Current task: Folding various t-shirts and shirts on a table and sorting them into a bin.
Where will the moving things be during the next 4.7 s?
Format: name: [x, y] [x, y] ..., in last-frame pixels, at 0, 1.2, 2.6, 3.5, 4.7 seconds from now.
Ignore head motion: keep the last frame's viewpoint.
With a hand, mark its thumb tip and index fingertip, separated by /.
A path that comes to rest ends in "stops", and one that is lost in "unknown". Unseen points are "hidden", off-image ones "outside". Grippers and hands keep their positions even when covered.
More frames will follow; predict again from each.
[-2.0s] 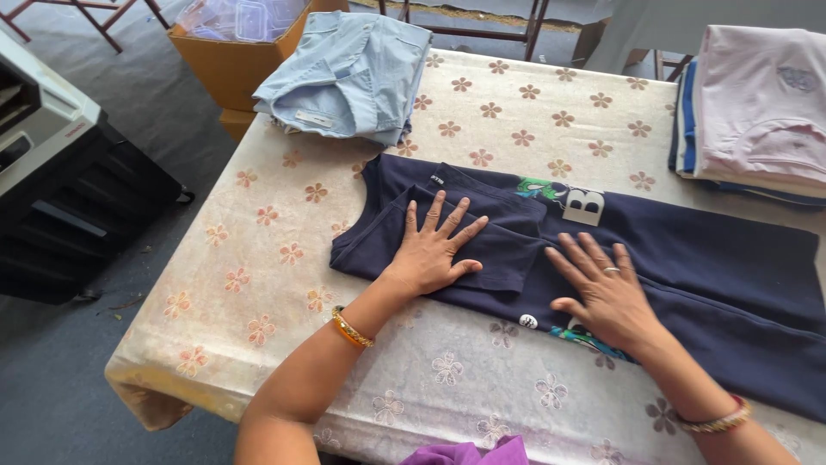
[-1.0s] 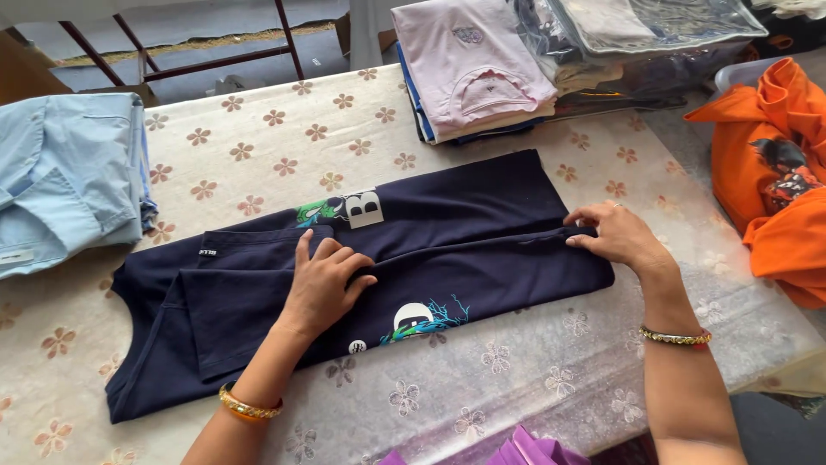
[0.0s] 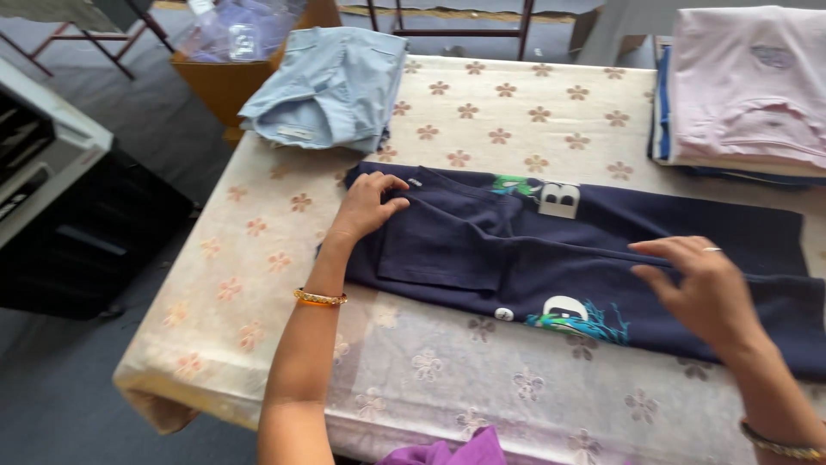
navy t-shirt with green dragon print: [558, 261] [545, 256] [562, 260] [521, 258] [510, 256]
left hand: [406, 204]/[404, 189] [366, 210]/[359, 195] [454, 248]/[451, 205] [501, 245]/[504, 222] [494, 239]/[498, 200]
right hand: [636, 270]/[637, 247] [446, 275]/[442, 236] [667, 276]/[675, 230] [776, 284]/[788, 269] [745, 269]/[800, 249]

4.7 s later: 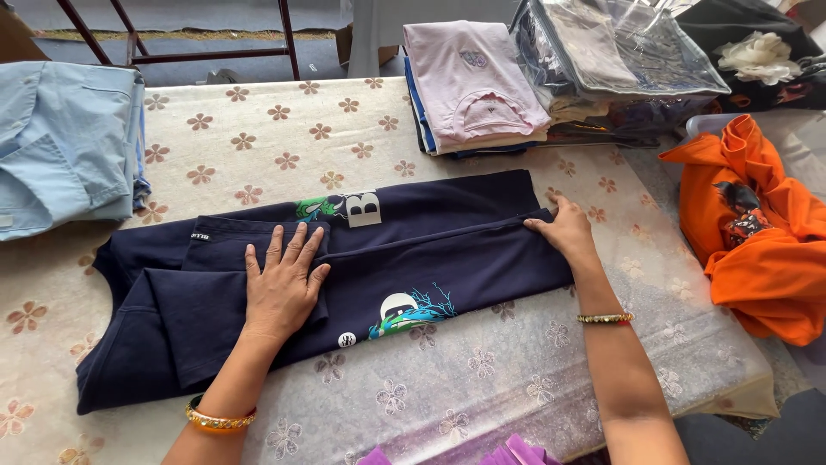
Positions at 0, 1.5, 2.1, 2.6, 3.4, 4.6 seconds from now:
navy t-shirt with green dragon print: [355, 274] [349, 274] [347, 273] [351, 282] [349, 276] [316, 283]
left hand: [327, 268]/[318, 228] [362, 298]/[363, 256] [391, 283]/[392, 248] [496, 264]/[500, 233] [501, 267]/[506, 231] [492, 230]/[500, 200]
right hand: [527, 222]/[553, 195] [524, 209]/[538, 193] [529, 213]/[547, 197] [499, 219]/[503, 195] [531, 226]/[545, 207] [463, 278]/[462, 231]

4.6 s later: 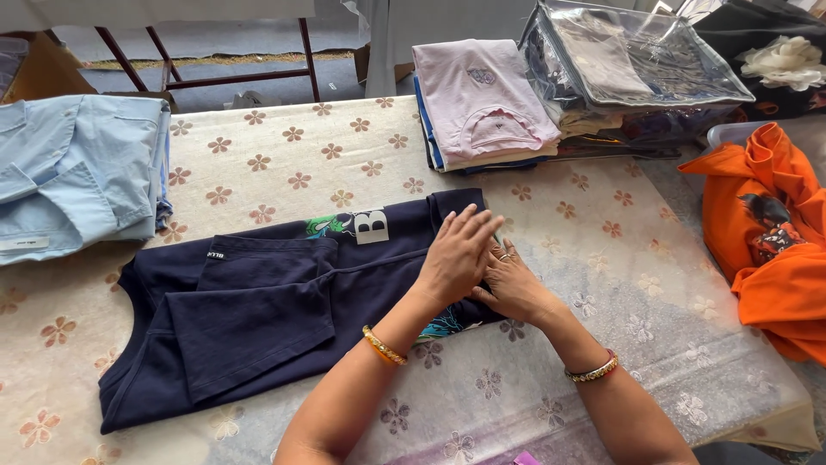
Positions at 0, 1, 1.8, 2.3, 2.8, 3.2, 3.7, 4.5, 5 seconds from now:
navy t-shirt with green dragon print: [316, 297] [340, 286] [292, 309] [258, 319] [245, 314] [220, 324] [212, 317] [306, 164] [357, 271]
left hand: [491, 245]/[498, 215] [492, 261]/[494, 222] [384, 284]/[366, 245] [300, 312]/[273, 275] [228, 352]/[194, 314] [103, 407]/[70, 389] [130, 389]/[94, 402] [194, 182]/[191, 159] [283, 331]/[300, 329]
right hand: [463, 293]/[462, 246] [498, 270]/[509, 226] [395, 231]/[371, 223] [315, 239]/[305, 252] [229, 237]/[209, 236] [130, 283]/[110, 267] [131, 268]/[96, 248] [399, 154]/[389, 128] [457, 301]/[438, 289]

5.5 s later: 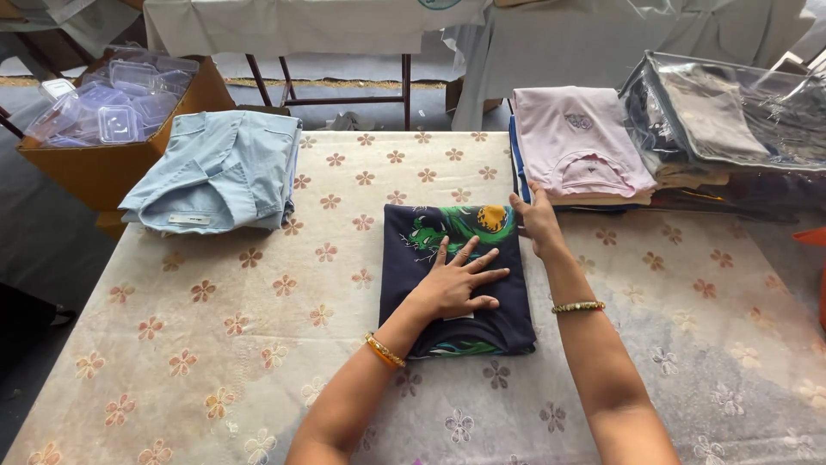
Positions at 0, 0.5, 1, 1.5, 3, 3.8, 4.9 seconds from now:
left hand: [498, 306]/[508, 270] [450, 226]/[457, 212] [438, 252]/[430, 218] [401, 356]/[421, 308] [397, 333]/[415, 314] [401, 274]/[392, 244] [515, 337]/[518, 325]
right hand: [510, 194]/[521, 182] [472, 224]/[479, 197] [474, 248]/[480, 214] [524, 355]/[514, 304] [453, 322]/[456, 320] [532, 326]/[512, 298] [533, 338]/[528, 299]

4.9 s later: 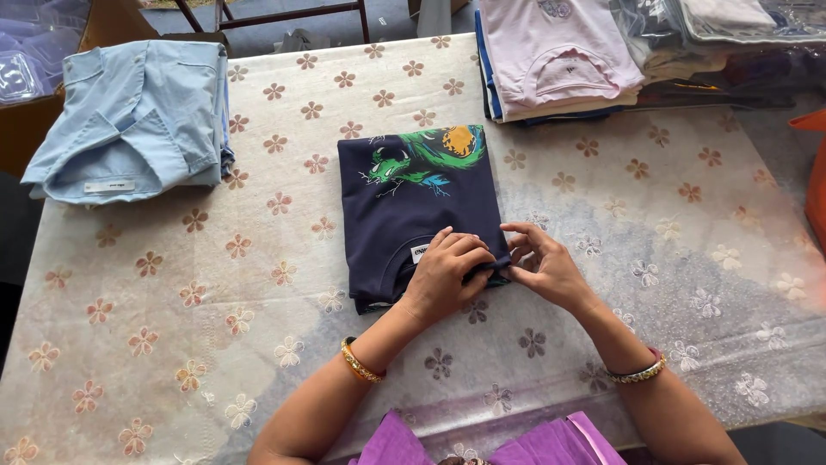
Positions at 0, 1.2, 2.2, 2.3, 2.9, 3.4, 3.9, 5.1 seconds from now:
navy t-shirt with green dragon print: [422, 213] [419, 220] [417, 218] [417, 218] [417, 218] [417, 218] [417, 218] outside
left hand: [486, 274]/[489, 261] [351, 146]/[330, 127] [418, 184]/[405, 145] [412, 202]/[402, 162] [392, 322]/[386, 280] [378, 332]/[380, 280] [417, 324]/[392, 268] outside
right hand: [507, 271]/[500, 231] [426, 168]/[426, 144] [423, 183]/[421, 147] [434, 196]/[431, 160] [490, 313]/[482, 271] [496, 304]/[484, 271] [491, 282]/[467, 255] outside

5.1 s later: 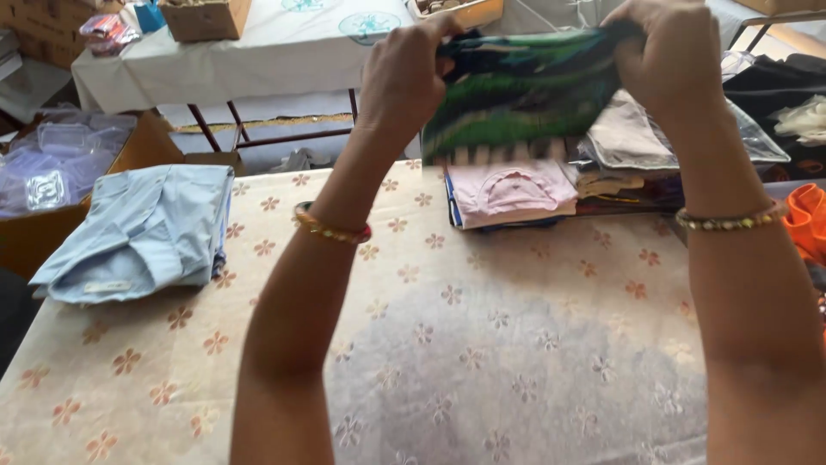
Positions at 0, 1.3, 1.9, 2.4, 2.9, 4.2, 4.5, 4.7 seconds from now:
navy t-shirt with green dragon print: [523, 93] [510, 150] stops
orange printed t-shirt: [807, 232] outside [432, 323] [412, 332] [406, 342] [579, 206] hidden [378, 289]
left hand: [452, 64]/[461, 38] [354, 322]/[356, 294] [327, 306]/[320, 280] [301, 315]/[305, 280] [398, 346]/[386, 285] [459, 36]/[451, 43] unknown
right hand: [624, 43]/[605, 31] outside [381, 435]/[363, 409] [508, 305]/[530, 255] [410, 376]/[408, 370] [780, 243]/[782, 227] [613, 353]/[595, 300] [316, 424]/[289, 389]

